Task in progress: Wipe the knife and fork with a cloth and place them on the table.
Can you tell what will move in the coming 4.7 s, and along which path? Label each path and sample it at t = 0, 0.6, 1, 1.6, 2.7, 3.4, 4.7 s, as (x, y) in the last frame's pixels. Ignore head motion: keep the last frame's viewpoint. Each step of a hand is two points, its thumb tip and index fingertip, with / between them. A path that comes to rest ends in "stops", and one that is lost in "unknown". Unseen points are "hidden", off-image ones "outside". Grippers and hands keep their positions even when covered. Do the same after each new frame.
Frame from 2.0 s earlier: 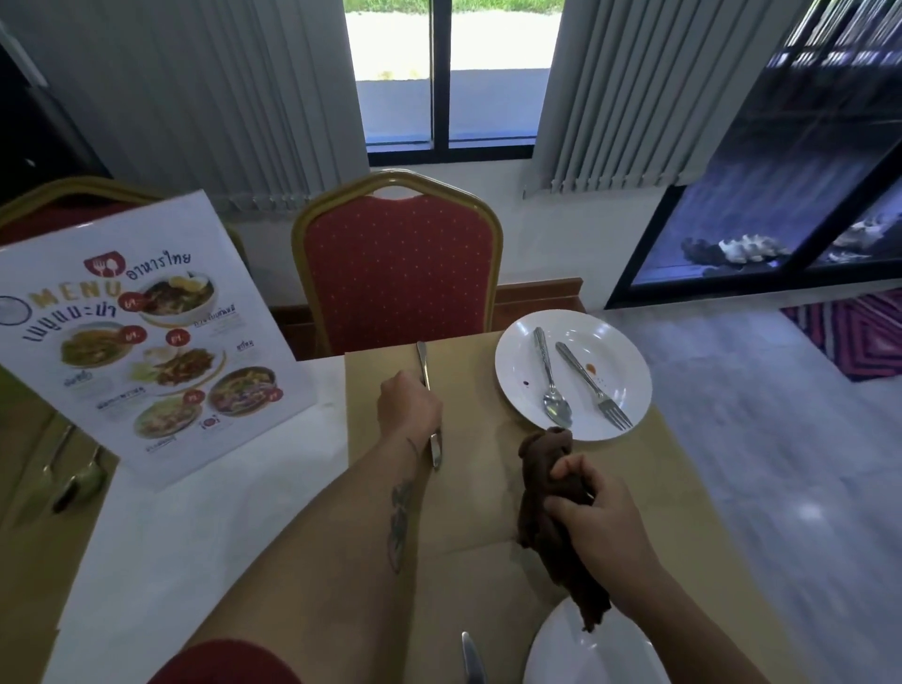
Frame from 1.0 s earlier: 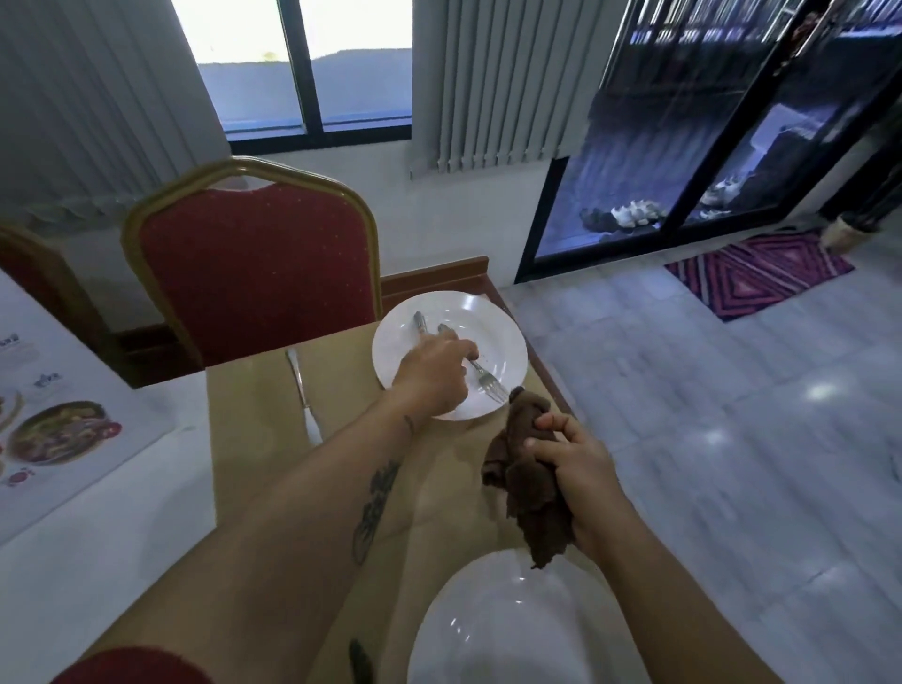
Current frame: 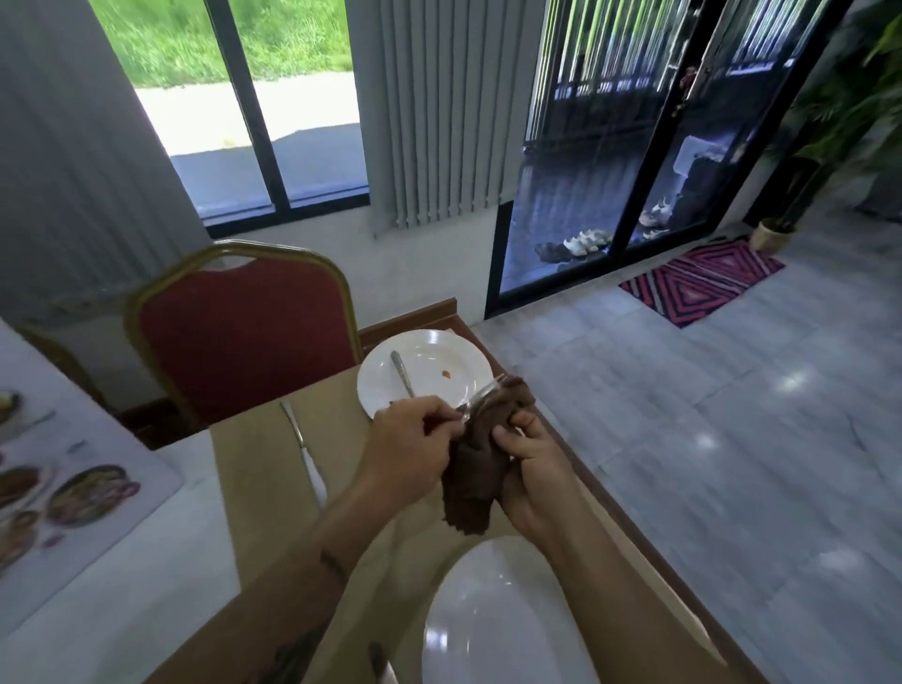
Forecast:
brown cloth: (479, 454) (382, 538) (317, 610) (258, 649) (359, 584) (352, 491) (391, 523)
silver fork: (476, 399) (351, 516) outside (218, 502) (202, 509) (272, 542) (267, 453)
left hand: (455, 422)/(464, 426) (330, 552)/(348, 561) (261, 520)/(280, 505) (193, 498)/(207, 492) (1, 550)/(35, 531) (223, 665)/(225, 654) (266, 497)/(271, 489)
right hand: (488, 433)/(483, 416) (386, 504)/(407, 469) (315, 569)/(335, 535) (247, 612)/(280, 571) (366, 560)/(372, 540) (367, 475)/(384, 443) (396, 510)/(400, 494)

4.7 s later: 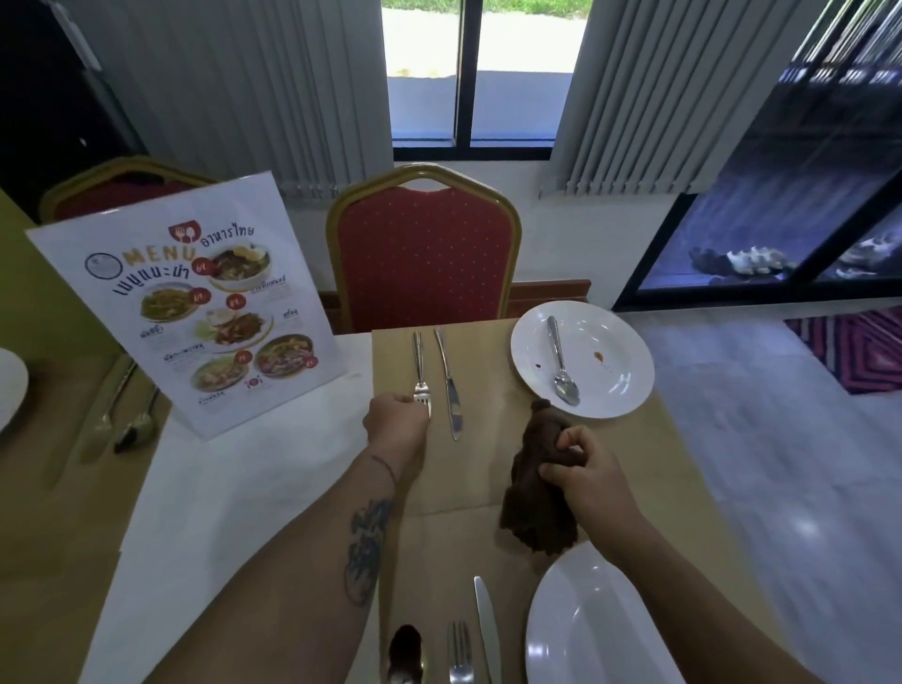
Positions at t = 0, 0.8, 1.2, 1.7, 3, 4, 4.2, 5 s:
brown cloth: (537, 482) (566, 461) (612, 469) (637, 478) (577, 467) (598, 572) (554, 614) (535, 499)
silver spoon: (560, 362) (560, 362) (560, 362) (578, 372) (548, 500) outside (683, 674) (790, 592)
left hand: (415, 412)/(418, 406) (452, 392)/(457, 385) (541, 363)/(563, 348) (559, 364)/(569, 360) (524, 453)/(542, 472) (632, 458)/(667, 450) (581, 356)/(611, 359) (487, 508)/(503, 531)
right hand: (543, 472)/(555, 460) (574, 444)/(589, 431) (623, 438)/(627, 429) (645, 451)/(650, 442) (593, 449)/(644, 431) (607, 531)/(676, 503) (556, 588)/(598, 565) (549, 492)/(577, 453)

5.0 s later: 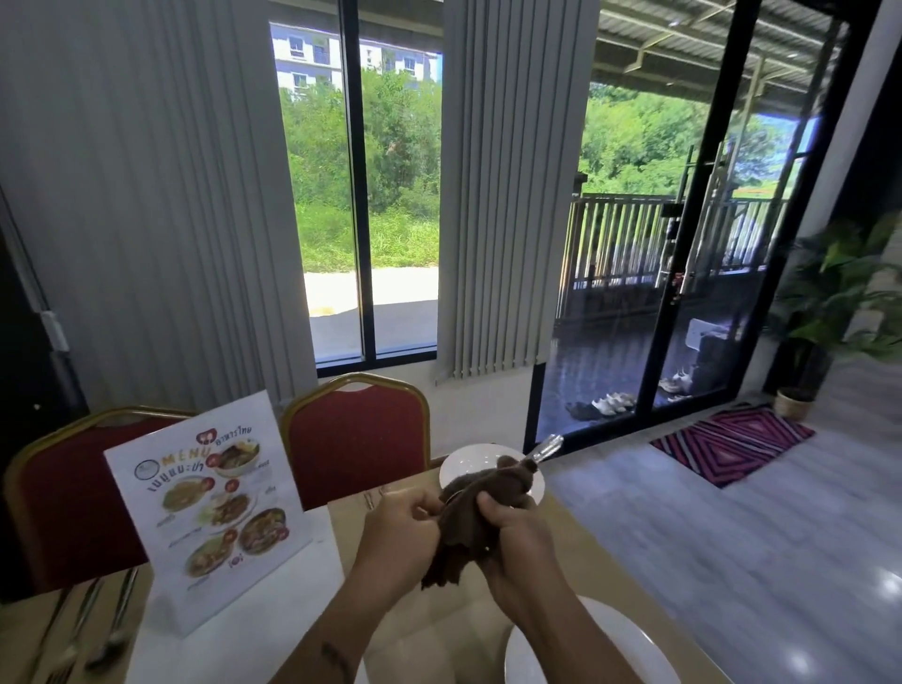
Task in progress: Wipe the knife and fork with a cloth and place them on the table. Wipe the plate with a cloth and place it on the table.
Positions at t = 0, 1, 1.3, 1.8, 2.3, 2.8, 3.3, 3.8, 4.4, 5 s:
brown cloth: (469, 516) (435, 563) (428, 603) (429, 577) (413, 555) (420, 559) (439, 555) (483, 567) (507, 553) (581, 525)
silver spoon: (533, 456) (435, 478) (403, 517) (417, 498) (414, 493) (387, 522) (354, 533) (354, 534) (351, 525) (351, 525)
left hand: (444, 517)/(454, 521) (429, 480)/(437, 485) (388, 474)/(395, 484) (407, 563)/(417, 574) (399, 586)/(414, 582) (381, 578)/(383, 577) (360, 573)/(359, 573) (363, 556)/(361, 568) (344, 556)/(337, 551) (487, 513)/(475, 509)
right hand: (474, 507)/(483, 484) (434, 533)/(435, 505) (422, 576)/(425, 549) (429, 556)/(431, 529) (416, 544)/(419, 518) (418, 545)/(423, 526) (438, 540)/(441, 519) (479, 554)/(481, 537) (503, 537)/(506, 524) (586, 495)/(565, 507)

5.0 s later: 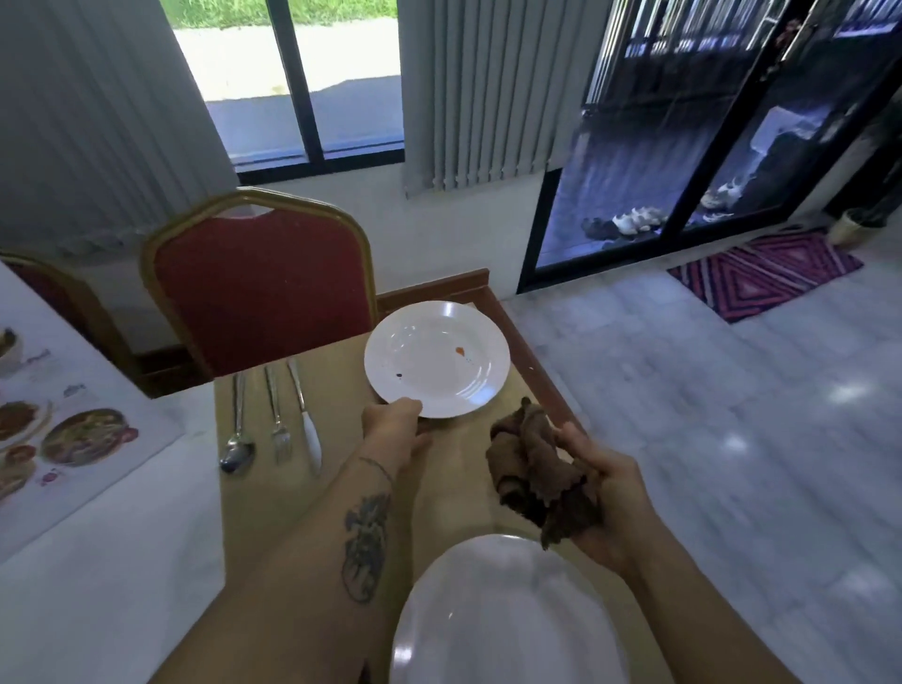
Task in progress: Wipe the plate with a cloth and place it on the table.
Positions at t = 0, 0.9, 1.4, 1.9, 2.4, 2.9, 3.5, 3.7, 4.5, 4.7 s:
brown cloth: (536, 471) (371, 538) (178, 597) (208, 626) outside (263, 572) (87, 620) (222, 534) (234, 448) (271, 492)
round white plate: (437, 358) (333, 517) outside outside outside outside outside outside outside outside
left hand: (418, 411)/(408, 401) (267, 594)/(305, 560) outside outside outside outside outside outside outside/(23, 618) outside/(9, 620)
right hand: (552, 429)/(518, 436) (379, 616)/(391, 577) outside/(195, 568) outside/(239, 670) outside (257, 647)/(282, 559) outside/(84, 580) (186, 617)/(212, 494) (241, 517)/(236, 410) (277, 516)/(257, 400)

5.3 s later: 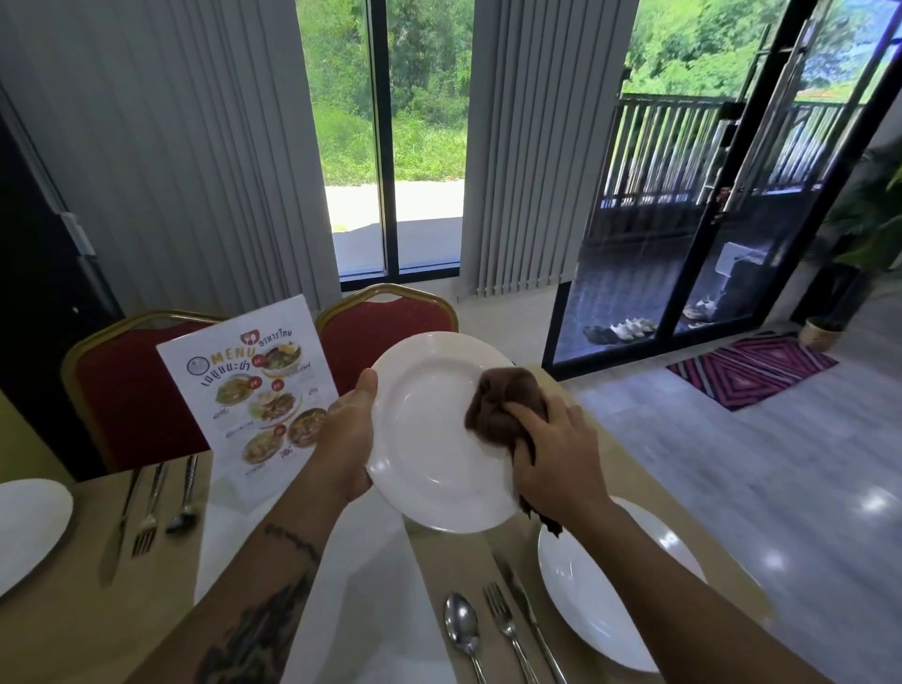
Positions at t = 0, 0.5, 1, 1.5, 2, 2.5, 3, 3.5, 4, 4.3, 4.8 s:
brown cloth: (502, 409) (442, 428) (507, 432) (492, 431) (584, 414) (605, 433) (581, 433) (431, 538) (283, 666) (293, 676) (313, 654)
round white plate: (454, 432) (483, 435) (484, 443) (507, 407) (500, 398) stops
left hand: (368, 369)/(392, 378) (404, 408)/(438, 409) (424, 436)/(442, 419) (458, 417)/(470, 407) (488, 427)/(475, 412) (495, 423)/(480, 417) (503, 436)/(506, 440) (399, 522)/(406, 516) (220, 644)/(239, 617) (223, 672)/(240, 647) (256, 660)/(260, 603)
right hand: (519, 439)/(507, 408) (450, 465)/(433, 414) (515, 465)/(503, 420) (507, 465)/(490, 428) (588, 423)/(573, 411) (618, 424)/(601, 412) (592, 409)/(569, 408) (450, 529)/(428, 520) (329, 641)/(307, 643) (354, 633)/(337, 618) (367, 634)/(355, 620)

